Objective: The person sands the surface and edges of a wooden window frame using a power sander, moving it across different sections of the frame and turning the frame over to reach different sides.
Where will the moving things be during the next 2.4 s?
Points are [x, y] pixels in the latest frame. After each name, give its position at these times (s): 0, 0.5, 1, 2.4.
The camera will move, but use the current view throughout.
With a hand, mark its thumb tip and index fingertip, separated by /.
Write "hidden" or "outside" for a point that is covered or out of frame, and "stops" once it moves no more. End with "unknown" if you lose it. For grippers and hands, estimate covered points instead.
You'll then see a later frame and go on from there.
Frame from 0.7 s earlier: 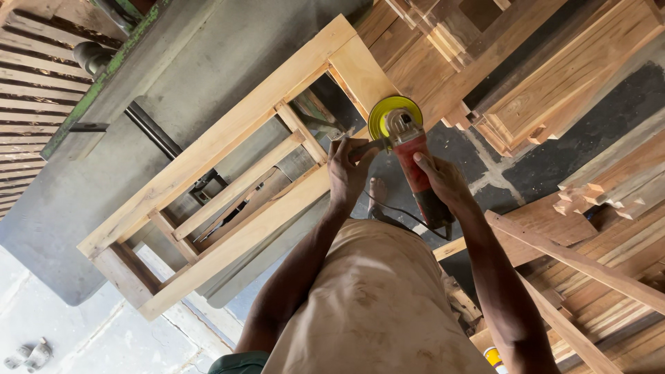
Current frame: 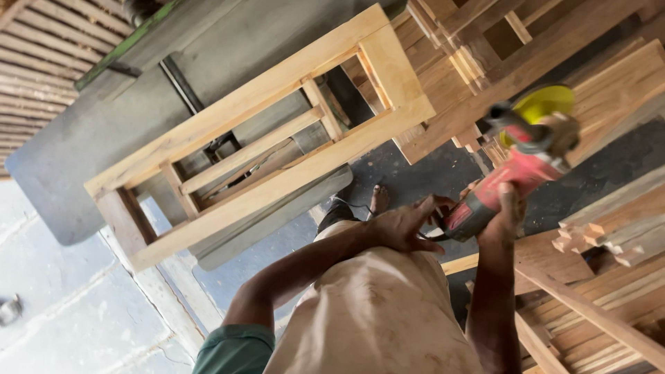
red power sander with yellow disc: [509, 179] [502, 182] [361, 173] [46, 160]
left hand: [442, 239]/[444, 192] [438, 243]/[443, 210] [352, 251]/[355, 203] [68, 174]/[47, 179]
right hand: [504, 191]/[497, 180] [510, 191]/[484, 177] [370, 191]/[343, 189] [238, 217]/[229, 184]

